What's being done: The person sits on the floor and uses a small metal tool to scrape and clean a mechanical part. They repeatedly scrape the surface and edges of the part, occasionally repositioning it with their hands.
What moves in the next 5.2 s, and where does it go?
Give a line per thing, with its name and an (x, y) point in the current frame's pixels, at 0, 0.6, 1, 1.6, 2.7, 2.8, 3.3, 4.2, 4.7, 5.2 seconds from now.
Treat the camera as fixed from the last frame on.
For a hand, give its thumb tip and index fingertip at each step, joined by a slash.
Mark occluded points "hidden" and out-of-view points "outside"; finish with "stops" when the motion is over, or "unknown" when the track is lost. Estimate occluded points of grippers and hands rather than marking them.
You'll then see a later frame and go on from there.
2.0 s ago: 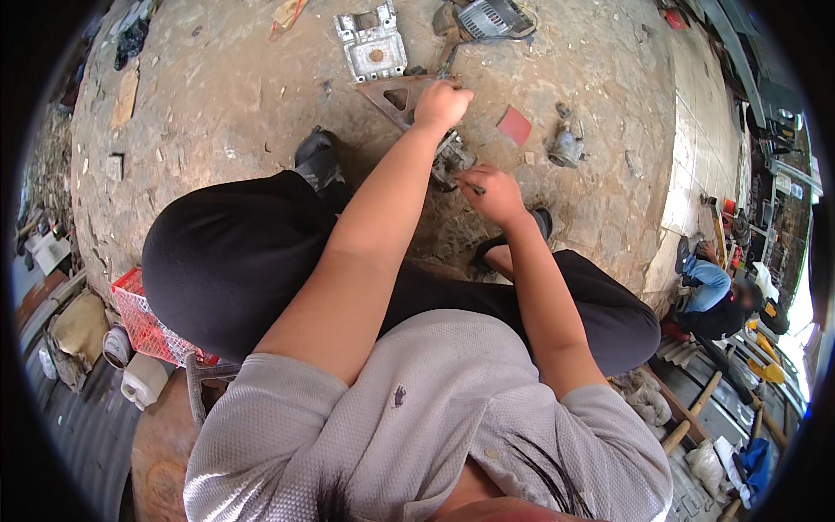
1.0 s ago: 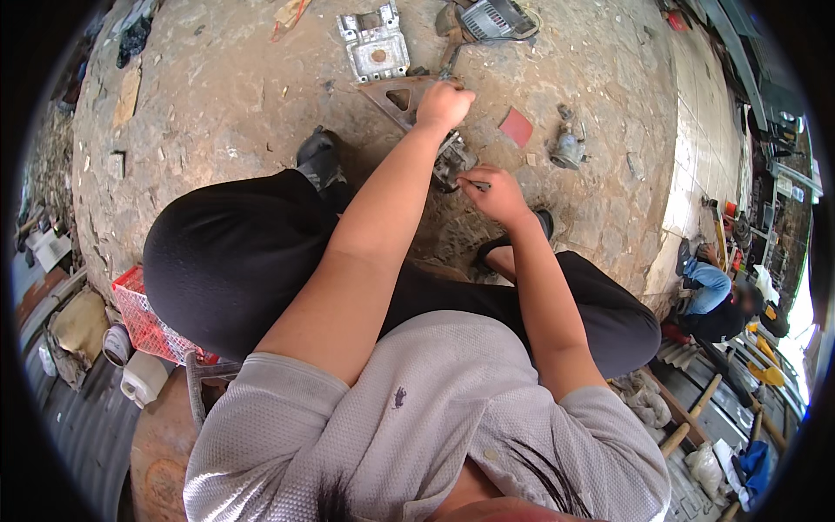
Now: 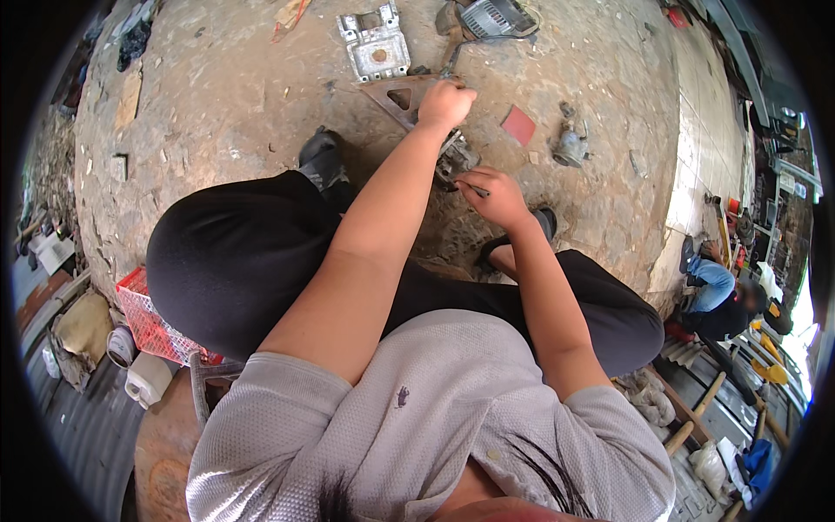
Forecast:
small metal scraping tool: (472, 188) (479, 184) (474, 193) (472, 201) (473, 177) (470, 183) (484, 174) (479, 177) (475, 183) (483, 179)
right hand: (460, 189)/(457, 182) (468, 188)/(465, 181) (465, 195)/(460, 189) (466, 205)/(464, 199) (459, 174)/(460, 167) (457, 180)/(458, 174) (465, 172)/(463, 167) (463, 173)/(462, 167) (461, 180)/(460, 174) (465, 179)/(467, 174)

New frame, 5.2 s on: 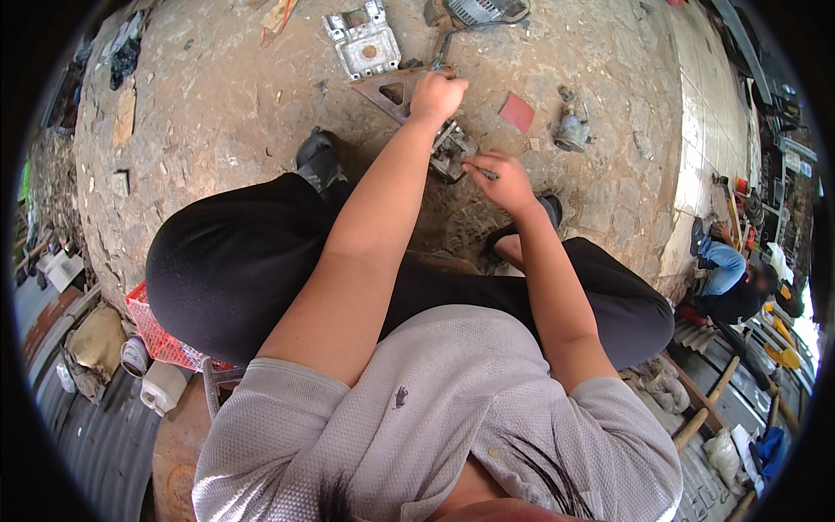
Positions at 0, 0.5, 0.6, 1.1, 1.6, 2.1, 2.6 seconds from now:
small metal scraping tool: (481, 170) (485, 169) (482, 172) (477, 168) (476, 159) (478, 159) (502, 153)
right hand: (463, 171)/(465, 165) (467, 166)/(467, 160) (465, 170)/(463, 165) (461, 168)/(462, 162) (466, 156)/(465, 152) (469, 157)/(467, 153) (483, 144)/(483, 143)

